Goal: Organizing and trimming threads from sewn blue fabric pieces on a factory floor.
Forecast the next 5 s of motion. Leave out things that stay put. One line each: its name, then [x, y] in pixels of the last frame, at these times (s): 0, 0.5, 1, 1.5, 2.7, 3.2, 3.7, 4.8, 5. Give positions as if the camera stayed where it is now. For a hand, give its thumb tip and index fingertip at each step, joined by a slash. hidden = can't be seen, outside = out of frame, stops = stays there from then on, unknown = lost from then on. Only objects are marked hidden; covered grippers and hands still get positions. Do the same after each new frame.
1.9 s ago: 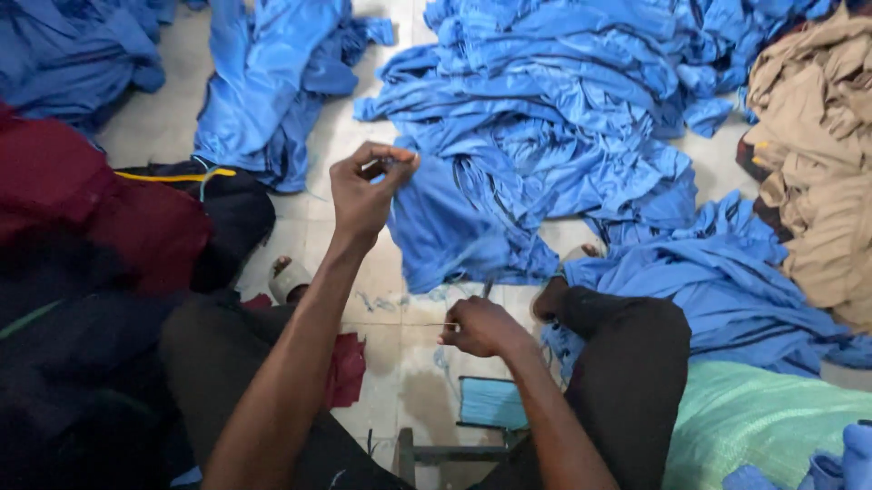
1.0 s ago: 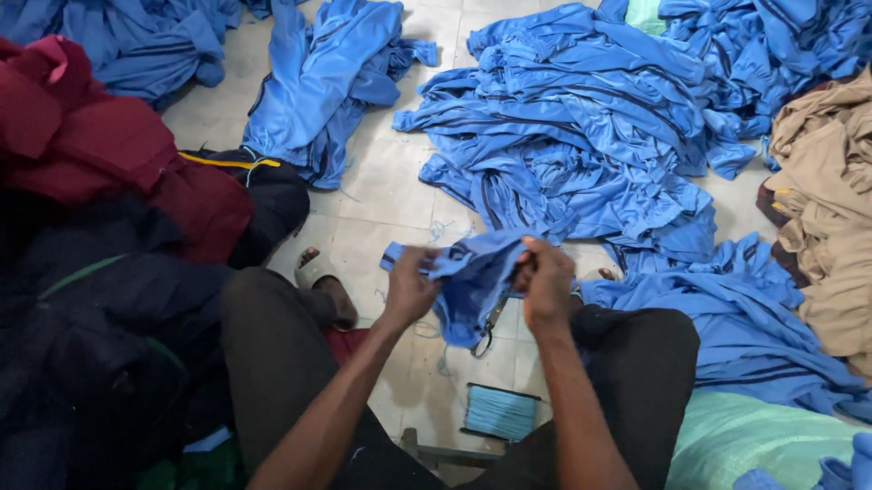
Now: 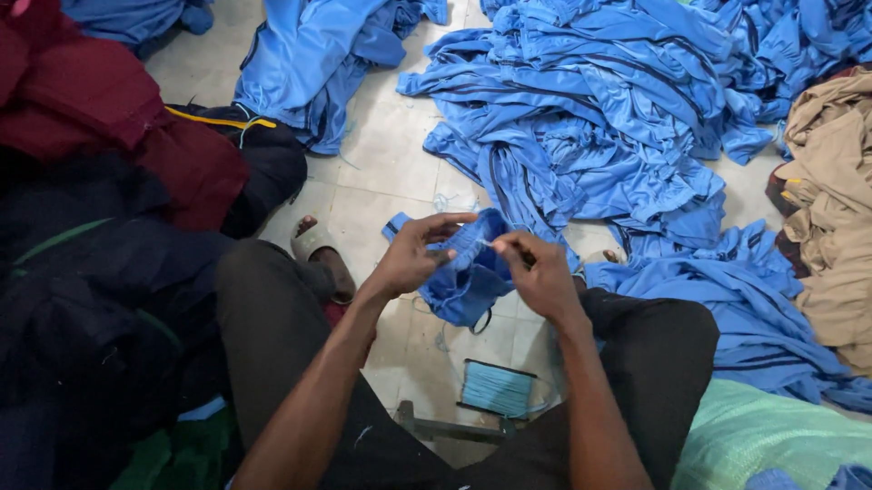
blue track pants: [466, 276] [460, 286] [465, 292] [490, 273] [479, 287] [467, 282] [485, 288] [497, 339] [474, 333]
light blue drawstring cord: [482, 244] [501, 228] hidden hidden [483, 275] [460, 283] hidden hidden hidden
thin metal threading needle: [501, 248] [504, 267] hidden hidden hidden hidden hidden hidden hidden
left hand: [456, 252]/[474, 212] [461, 270]/[484, 232] [475, 276]/[497, 226] [467, 251]/[468, 247] [462, 248]/[474, 244] [457, 226]/[465, 222] [477, 250]/[474, 245] [475, 294]/[489, 286] [451, 263]/[464, 261]
right hand: [493, 244]/[492, 248] [481, 263]/[484, 263] [473, 249]/[484, 250] [519, 231]/[536, 227] [484, 243]/[491, 244] [479, 246]/[488, 239] [504, 233]/[506, 246] [514, 302]/[524, 317] [523, 336]/[540, 323]

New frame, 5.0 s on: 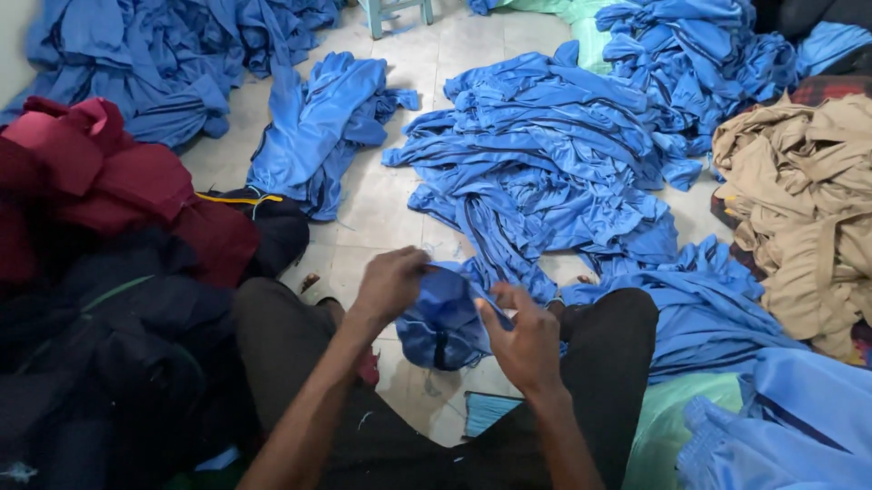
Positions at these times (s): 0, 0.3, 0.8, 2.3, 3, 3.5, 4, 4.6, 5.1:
blue track pants: [444, 316] [481, 317] [443, 327] [483, 323] [457, 322] [482, 334] [450, 344] [456, 345] [465, 318]
left hand: [423, 269]/[433, 266] [470, 295]/[467, 301] [418, 266]/[422, 262] [469, 293]/[470, 291] [448, 267]/[453, 272] [472, 301]/[472, 302] [438, 295]/[450, 288] [442, 306]/[459, 292] [457, 284]/[464, 275]
right hand: [476, 304]/[488, 293] [515, 255]/[520, 242] [479, 298]/[485, 294] [494, 278]/[506, 273] [475, 294]/[485, 287] [485, 274]/[485, 268] [462, 315]/[485, 291] [458, 302]/[477, 308] [486, 273]/[508, 274]

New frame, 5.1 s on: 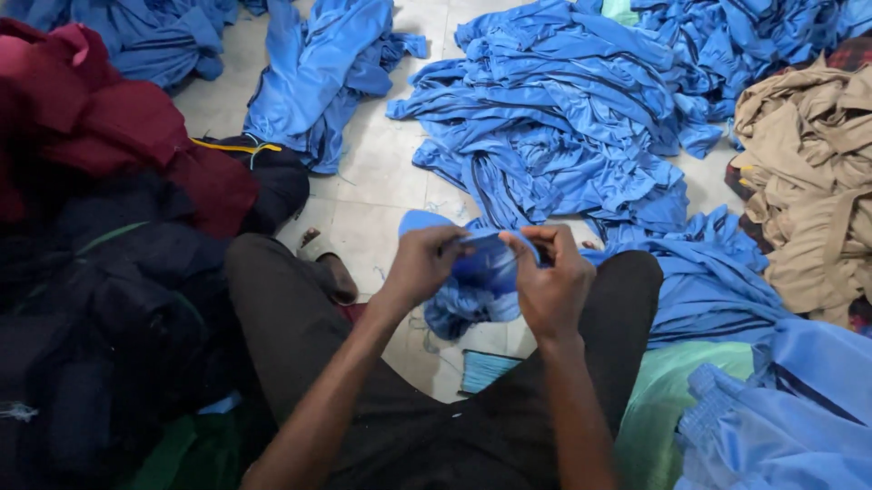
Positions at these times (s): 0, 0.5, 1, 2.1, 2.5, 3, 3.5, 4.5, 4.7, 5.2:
blue track pants: [474, 279] [473, 288] [431, 285] [448, 272] [469, 295] [502, 304] [489, 287] [481, 275] [484, 293] [461, 288]
left hand: [467, 244]/[475, 235] [458, 268]/[470, 260] [393, 219]/[415, 207] [419, 209]/[437, 188] [464, 248]/[482, 240] [472, 302]/[499, 283] [465, 260]/[469, 253] [461, 238]/[464, 247] [477, 256]/[467, 271] [448, 247]/[453, 242]
right hand: [500, 233]/[524, 235] [494, 239]/[498, 248] [477, 282]/[485, 277] [468, 328]/[486, 280] [486, 239]/[493, 243] [540, 208]/[543, 247] [506, 231]/[515, 236] [532, 220]/[559, 209] [501, 227]/[521, 227] [497, 282]/[512, 264]

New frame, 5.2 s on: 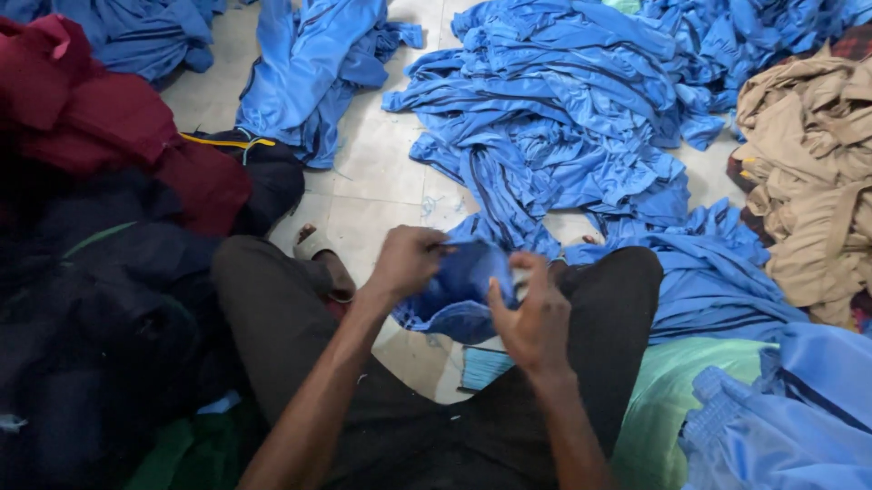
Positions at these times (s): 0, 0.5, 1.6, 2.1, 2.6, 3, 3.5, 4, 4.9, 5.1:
blue track pants: [458, 289] [494, 290] [480, 307] [456, 295] [461, 279] [442, 248] [409, 235] [399, 237] [398, 222] [437, 223]
light blue drawstring cord: hidden hidden hidden hidden hidden hidden [453, 274] [432, 286] [440, 296] [455, 273]
left hand: [445, 246]/[450, 241] [481, 262]/[479, 283] [489, 312]/[477, 286] [464, 279]/[457, 242] [457, 273]/[444, 256] [411, 191]/[416, 192] [351, 177]/[339, 176] [317, 159]/[315, 167] [376, 174]/[373, 171] [340, 226]/[340, 214]
right hand: [496, 283]/[510, 265] [512, 219]/[529, 214] [487, 246]/[494, 238] [469, 294]/[475, 301] [426, 311]/[441, 324] [461, 320]/[480, 350] [528, 361]/[532, 388] [491, 327]/[475, 349] [426, 221]/[438, 221] [521, 169]/[527, 179]

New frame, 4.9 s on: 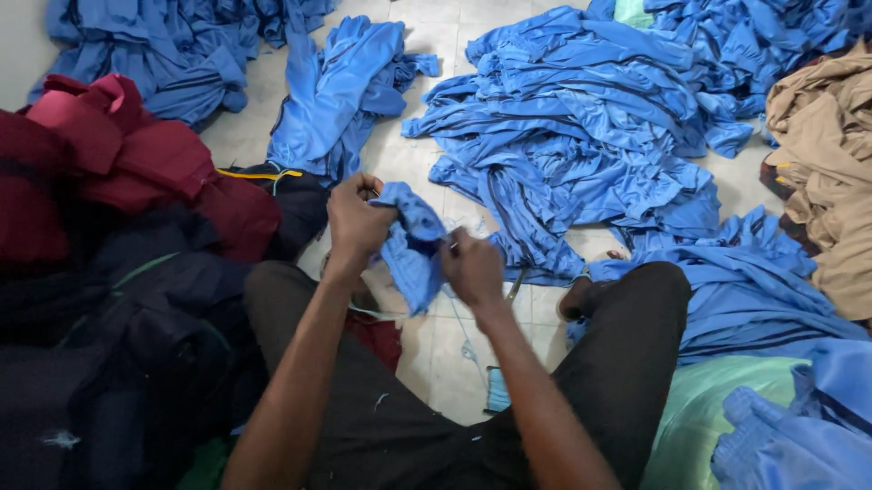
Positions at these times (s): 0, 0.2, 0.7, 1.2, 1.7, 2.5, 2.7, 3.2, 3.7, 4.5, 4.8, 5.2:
blue track pants: [413, 245] [450, 244] [486, 244] [499, 262] [476, 266] [429, 287] [455, 296] [450, 264] [492, 217] [472, 212] [430, 208] [435, 162]
large metal scissors: [515, 289] [515, 289] [515, 289] [515, 289] [515, 289] [515, 289] [515, 289] [515, 289] [515, 289] [515, 289] [515, 289] [501, 257]
light blue drawstring cord: [456, 316] [470, 293] [510, 227] [537, 245] [496, 277] [505, 253] [559, 245] hidden hidden hidden [433, 219] [429, 169]
left hand: [390, 201]/[387, 198] [357, 251]/[357, 240] [415, 303]/[413, 289] [443, 351]/[448, 326] [445, 288]/[434, 292] [393, 285]/[366, 292] [372, 286]/[356, 286] [431, 219]/[420, 219] [402, 306]/[399, 293] [464, 216]/[450, 237] [429, 184]/[416, 195] [427, 178]/[434, 150]
right hand: [441, 242]/[453, 242] [531, 188]/[537, 198] [578, 133]/[579, 142] [593, 142]/[599, 145] [522, 187]/[525, 186] [565, 224]/[549, 248] [710, 212]/[696, 242] [494, 264]/[519, 239] [594, 168]/[595, 159] [460, 165]/[473, 131] [516, 265]/[517, 279] [485, 334]/[501, 340]

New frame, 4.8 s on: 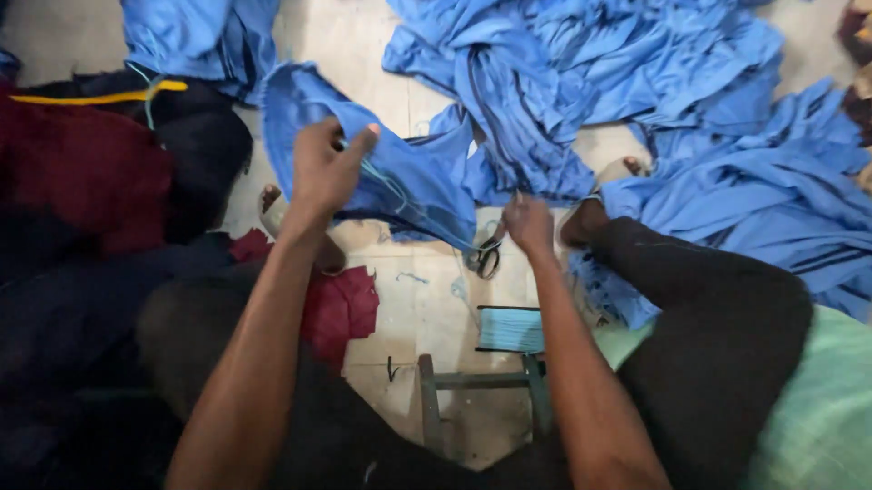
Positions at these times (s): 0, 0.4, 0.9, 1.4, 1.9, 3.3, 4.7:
blue track pants: [381, 170] [377, 97] [367, 140] [338, 165] [342, 175] [452, 212] [458, 205]
large metal scissors: [492, 249] [501, 241] [475, 255] [418, 257] [437, 191] [517, 139] [598, 82]
light blue drawstring cord: [388, 188] [369, 113] [354, 104] [345, 106] [342, 137] [501, 345] hidden
left hand: [374, 128]/[355, 151] [368, 130]/[371, 74] [354, 81]/[305, 105] [347, 98]/[311, 99] [358, 129]/[313, 123] [475, 322]/[472, 304] [419, 180]/[422, 179]
right hand: [509, 206]/[509, 222] [469, 267]/[487, 269] [458, 270]/[460, 279] [453, 291]/[407, 326] [482, 221]/[429, 256] [522, 182]/[530, 185] [582, 137]/[593, 140]

